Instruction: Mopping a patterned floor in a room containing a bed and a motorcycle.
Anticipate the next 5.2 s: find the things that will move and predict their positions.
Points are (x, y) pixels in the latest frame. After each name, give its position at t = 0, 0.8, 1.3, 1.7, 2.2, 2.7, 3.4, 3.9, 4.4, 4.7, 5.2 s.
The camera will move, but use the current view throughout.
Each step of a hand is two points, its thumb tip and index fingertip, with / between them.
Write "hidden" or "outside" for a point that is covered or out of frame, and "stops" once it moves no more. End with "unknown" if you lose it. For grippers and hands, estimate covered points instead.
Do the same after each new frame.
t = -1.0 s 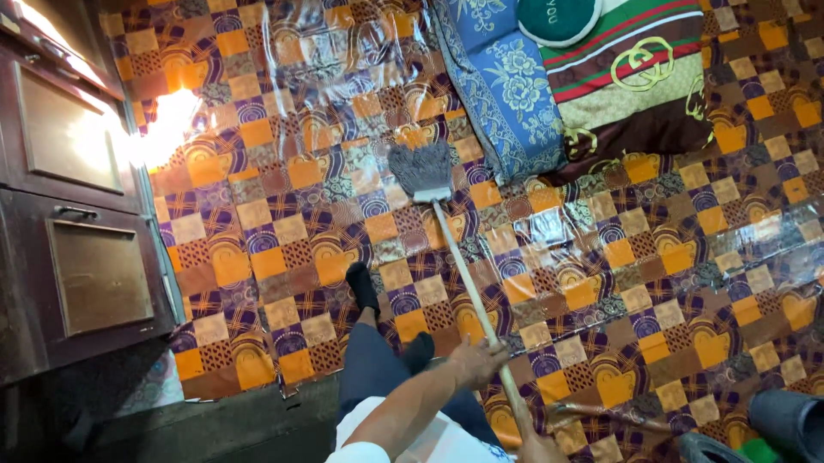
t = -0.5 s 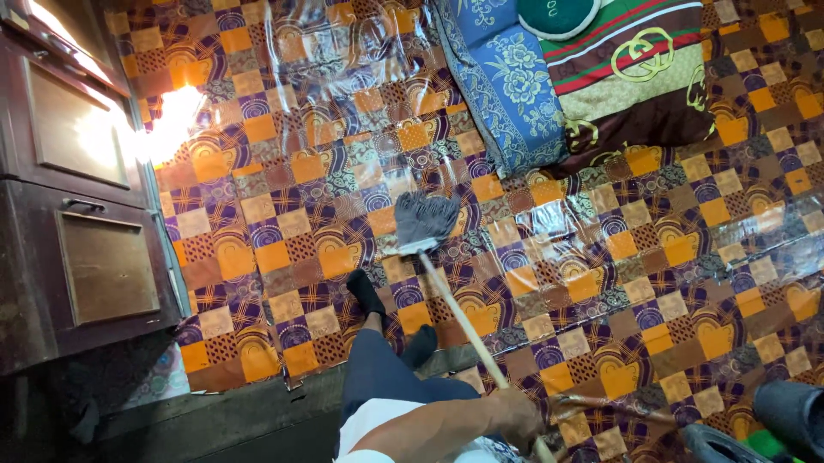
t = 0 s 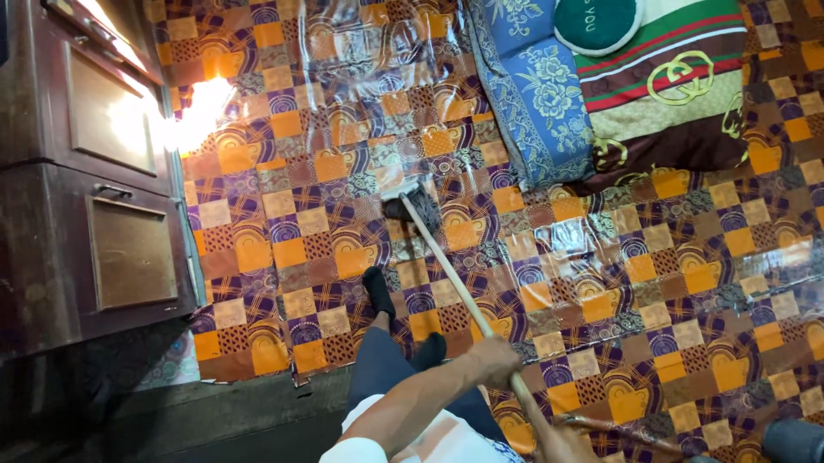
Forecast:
grey string mop with wooden handle: (453, 275) (394, 156) (379, 98) (370, 32) outside outside outside outside outside outside outside
left hand: (505, 391)/(501, 381) (417, 249)/(428, 225) (383, 191)/(388, 164) (379, 124)/(380, 100) (381, 53)/(382, 30) (327, 1)/outside outside outside (334, 14)/outside (361, 32)/outside (361, 79)/(364, 53)

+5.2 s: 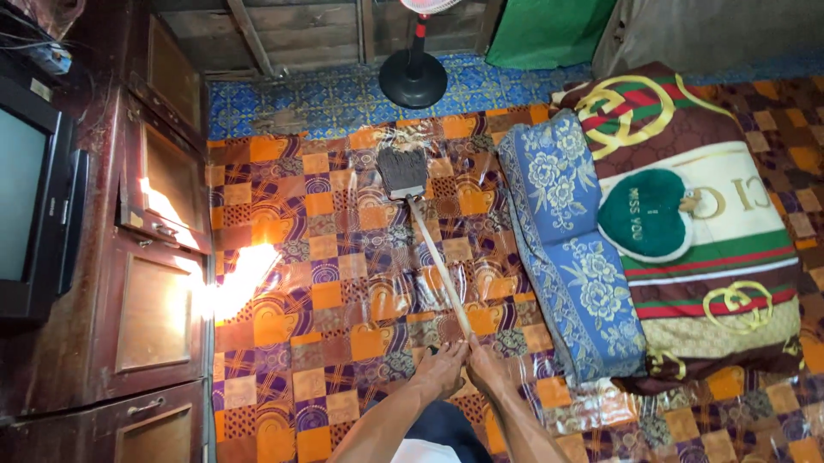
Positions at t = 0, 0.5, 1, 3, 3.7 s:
grey string mop with wooden handle: (435, 255) (437, 327) (453, 404) outside (461, 441)
left hand: (459, 381)/(462, 344) outside/(434, 425) outside outside outside
right hand: (471, 354)/(474, 337) (471, 443)/(477, 411) outside outside outside

